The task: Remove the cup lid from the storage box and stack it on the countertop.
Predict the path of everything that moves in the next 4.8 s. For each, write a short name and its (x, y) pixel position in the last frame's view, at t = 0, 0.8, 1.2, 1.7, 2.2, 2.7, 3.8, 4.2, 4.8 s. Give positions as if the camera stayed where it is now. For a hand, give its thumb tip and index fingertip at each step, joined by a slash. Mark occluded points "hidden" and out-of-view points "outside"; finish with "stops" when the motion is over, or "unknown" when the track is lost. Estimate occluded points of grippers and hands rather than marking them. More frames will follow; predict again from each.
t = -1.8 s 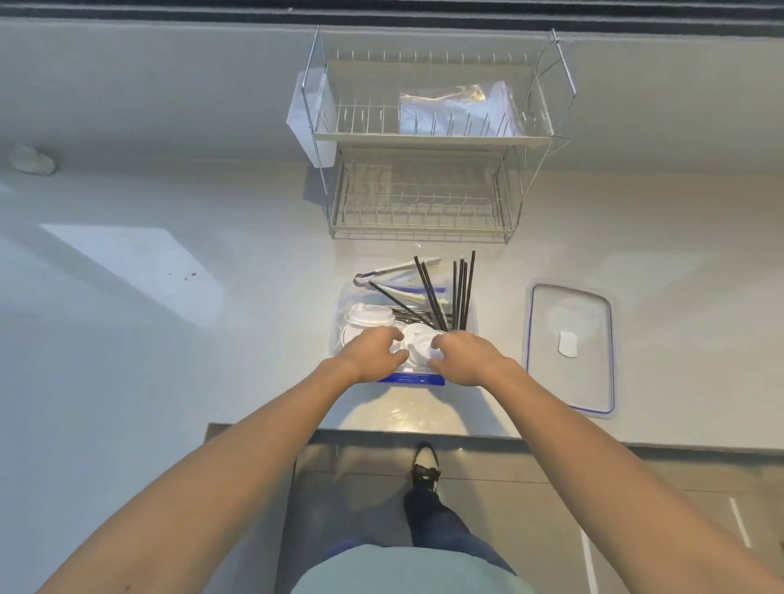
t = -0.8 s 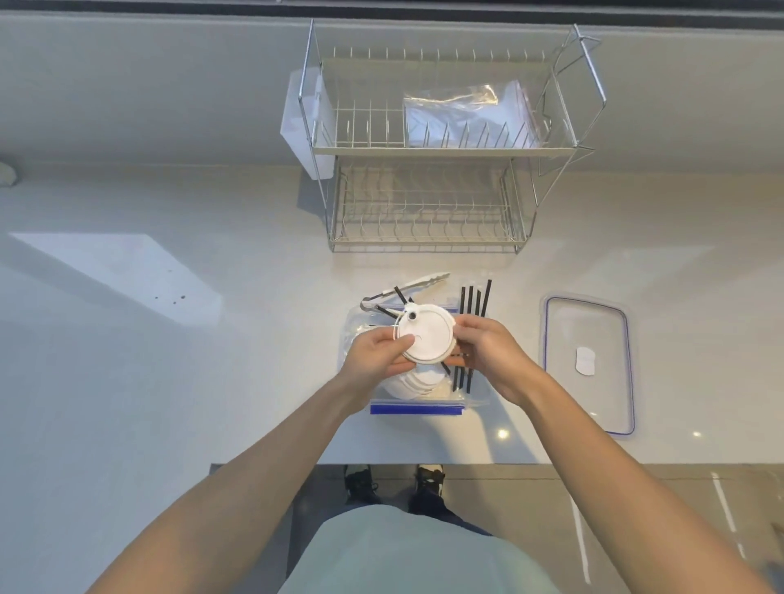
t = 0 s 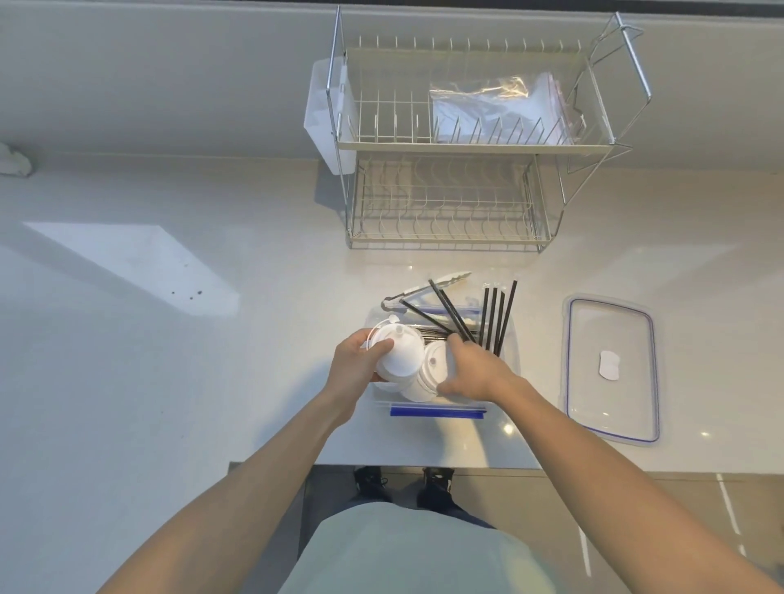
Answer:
white cup lids (small stack): (397, 350) (420, 346) (449, 357) (448, 359) (531, 347) (567, 378) (572, 369) (582, 370) (564, 374)
left hand: (389, 341)/(390, 333) (417, 339)/(417, 331) (433, 328)/(448, 335) (434, 339)/(447, 342) (512, 342)/(518, 340) (555, 380)/(541, 369) (552, 368)/(540, 369) (572, 357)/(564, 348) (384, 346)/(382, 327)
right hand: (441, 390)/(451, 355) (460, 361)/(479, 341) (428, 359)/(449, 344) (434, 354)/(463, 355) (559, 350)/(549, 352) (582, 392)/(573, 393) (589, 380)/(584, 394) (596, 357)/(597, 360) (397, 370)/(416, 368)

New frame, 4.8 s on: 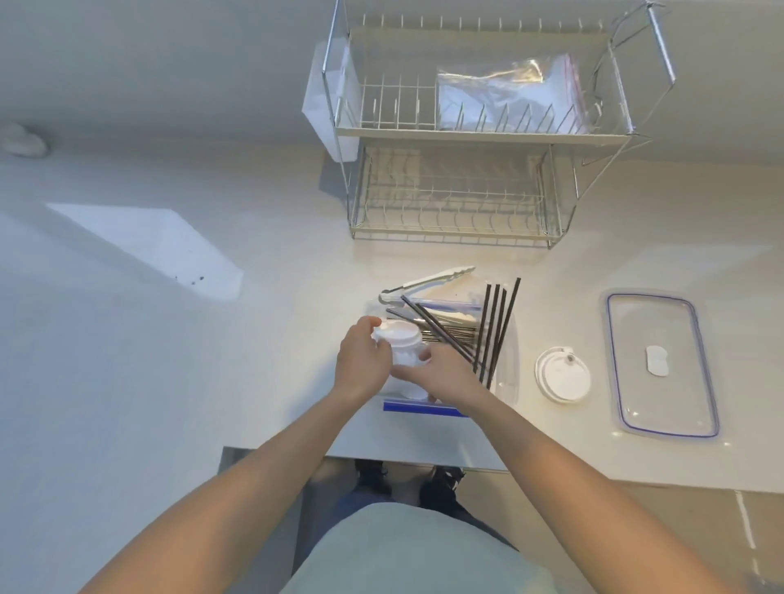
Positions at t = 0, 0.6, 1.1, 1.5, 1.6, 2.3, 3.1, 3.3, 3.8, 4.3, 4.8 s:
white cup lids (thick stack): (402, 349) (420, 367) (425, 365) (480, 366) (502, 349) (451, 363) (447, 357) (450, 354) (451, 356) (464, 352) (545, 350)
left hand: (378, 339)/(378, 321) (398, 322)/(391, 342) (415, 331)/(418, 345) (401, 327)/(402, 313) (404, 324)/(402, 308) (450, 321)/(461, 330) (430, 313)/(461, 341) (433, 312)/(465, 337) (439, 328)/(458, 337) (449, 335)/(454, 331) (533, 343)/(521, 333)
right hand: (390, 365)/(411, 364) (427, 357)/(422, 355) (440, 355)/(422, 342) (496, 354)/(476, 349) (520, 344)/(501, 337) (468, 346)/(462, 338) (470, 342)/(463, 330) (475, 337)/(468, 340) (461, 355)/(466, 345) (476, 352)/(482, 349) (570, 356)/(564, 360)

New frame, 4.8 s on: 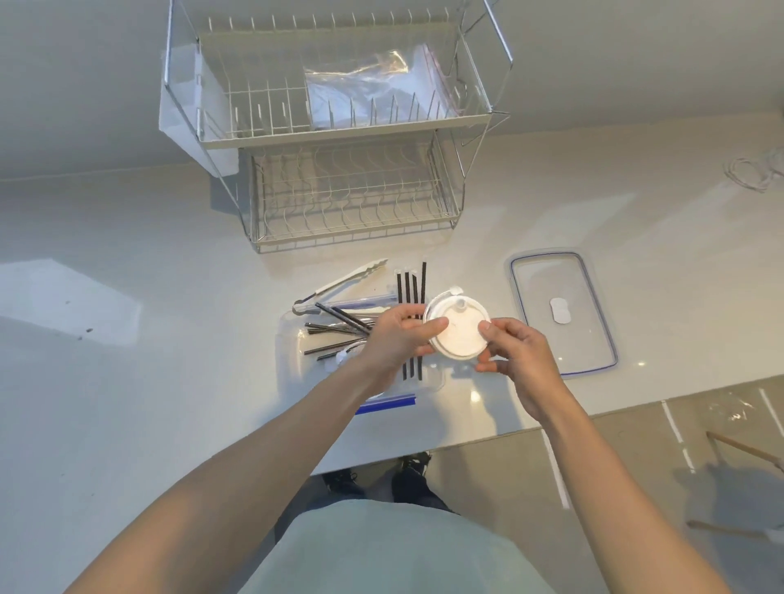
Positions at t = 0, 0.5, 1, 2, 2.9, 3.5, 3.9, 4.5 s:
white cup lids (thick stack): (458, 326) (495, 337) (487, 342) (487, 338) (487, 338) (487, 338) (487, 338) hidden
white cup lid: (349, 358) (349, 358) (349, 358) (349, 358) (354, 360) (417, 328) (432, 336) (493, 341)
left hand: (444, 322)/(434, 315) (481, 325)/(474, 323) (477, 331)/(468, 335) (459, 316)/(460, 316) (342, 343)/(335, 361) (403, 326)/(401, 320) (430, 334)/(414, 321) (481, 325)/(477, 331)
right hand: (478, 327)/(475, 331) (516, 337)/(516, 343) (511, 337)/(509, 349) (496, 299)/(497, 301) (361, 357)/(364, 359) (414, 339)/(391, 340) (459, 331)/(455, 338) (520, 335)/(511, 339)

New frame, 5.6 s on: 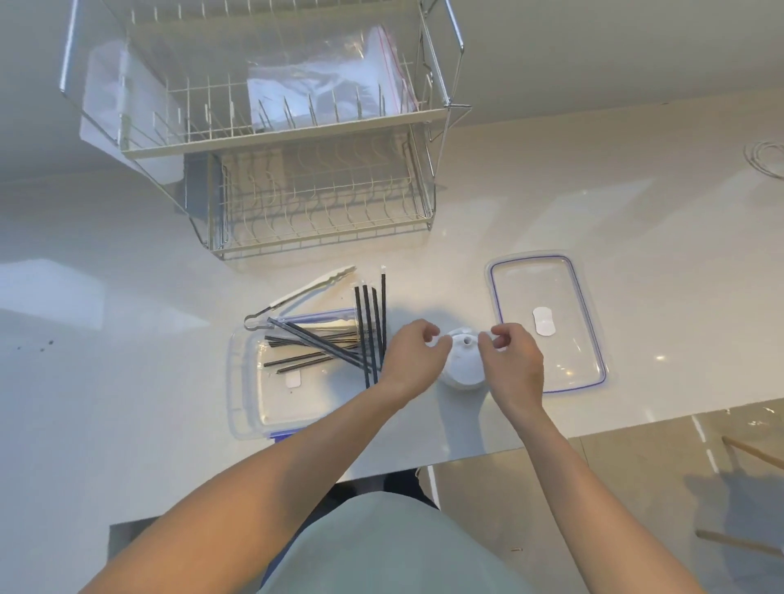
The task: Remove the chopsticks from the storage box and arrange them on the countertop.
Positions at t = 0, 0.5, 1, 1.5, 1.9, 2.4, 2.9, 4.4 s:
bunch of black chopsticks: (344, 343) (342, 345) (303, 365) (275, 381) (266, 381) (234, 351) (120, 366) (154, 391)
left hand: (444, 335)/(437, 331) (327, 344)/(325, 360) (310, 347)/(319, 362) (266, 366)/(284, 376) (259, 370)/(274, 370) (238, 323)/(250, 325) (133, 327)/(149, 332) (198, 318)/(192, 308)
right hand: (485, 335)/(490, 332) (364, 355)/(374, 367) (337, 378)/(313, 372) (334, 365)/(326, 347) (321, 383)/(326, 372) (247, 355)/(252, 342) (132, 406)/(160, 363) (294, 329)/(303, 306)

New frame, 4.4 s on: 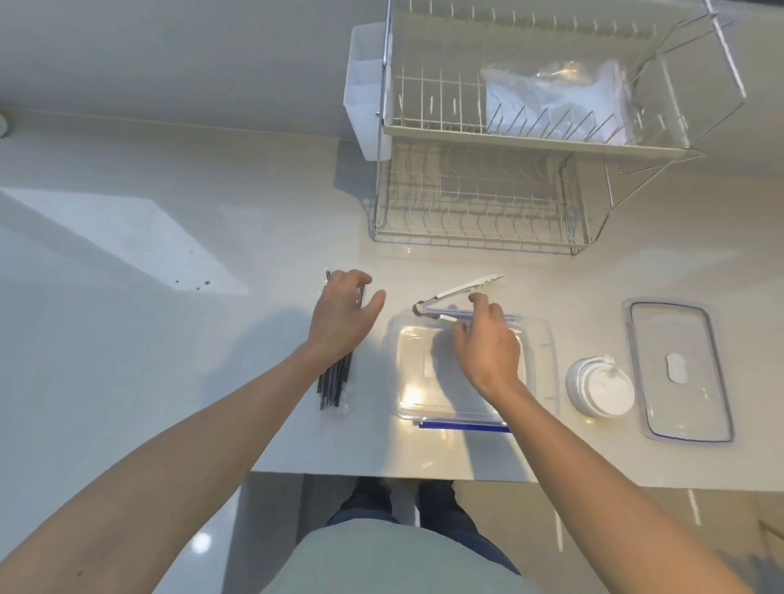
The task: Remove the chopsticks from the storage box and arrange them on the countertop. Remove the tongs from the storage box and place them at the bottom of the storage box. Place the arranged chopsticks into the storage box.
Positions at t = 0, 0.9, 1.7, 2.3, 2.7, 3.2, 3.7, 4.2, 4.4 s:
bunch of black chopsticks: (337, 353) (345, 339) (345, 339) (345, 339) (345, 339) (345, 339) (337, 332) (326, 323) (317, 325)
metal tongs with white tips: (456, 303) (444, 300) (476, 341) (470, 354) stops
left hand: (380, 293)/(368, 281) (412, 296)/(422, 299) (454, 366)/(426, 290) (447, 389)/(456, 337) (427, 392)/(447, 342) (441, 382)/(444, 352) (358, 354)/(309, 337) (321, 364)/(317, 350) (315, 358)/(309, 345)
right hand: (465, 323)/(472, 303) (465, 309)/(448, 334) (494, 393)/(503, 359) (500, 368)/(484, 337) (496, 367)/(497, 347) (487, 346)/(490, 338) (372, 311)/(364, 291) (353, 307)/(343, 311) (340, 319)/(335, 329)

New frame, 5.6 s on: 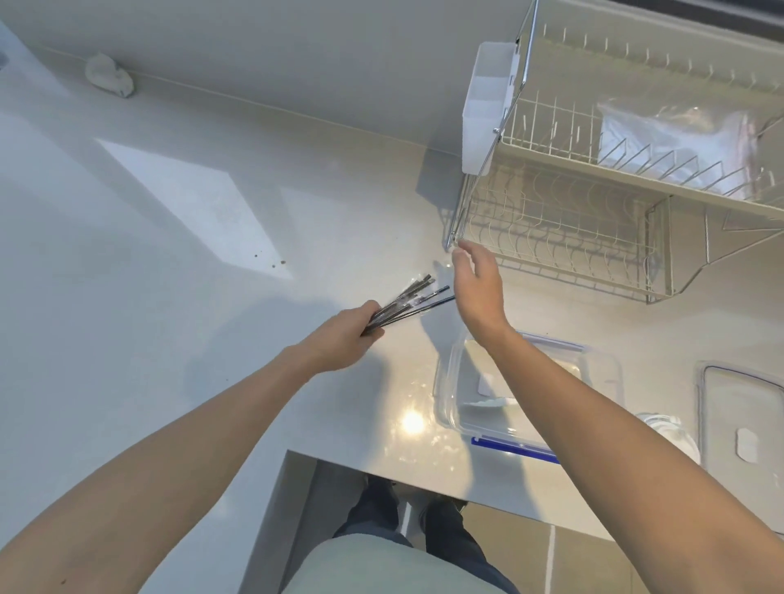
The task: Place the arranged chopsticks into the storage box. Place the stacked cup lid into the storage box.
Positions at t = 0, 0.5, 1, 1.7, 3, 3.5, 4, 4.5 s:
bunch of black chopsticks: (386, 316) (446, 330) (501, 370) (597, 381) (545, 430) (561, 437) (603, 441) (603, 441)
left hand: (378, 328)/(373, 328) (463, 343)/(445, 343) (539, 385)/(522, 372) (552, 311)/(531, 337) (518, 428)/(502, 422) (524, 414)/(513, 419) (641, 424)/(634, 425) (682, 451)/(648, 427)
right hand: (458, 250)/(452, 245) (555, 254)/(516, 268) (553, 332)/(539, 337) (605, 397)/(633, 411) (555, 444)/(560, 431) (590, 405)/(591, 415) (716, 460)/(717, 458) (682, 462)/(696, 475)

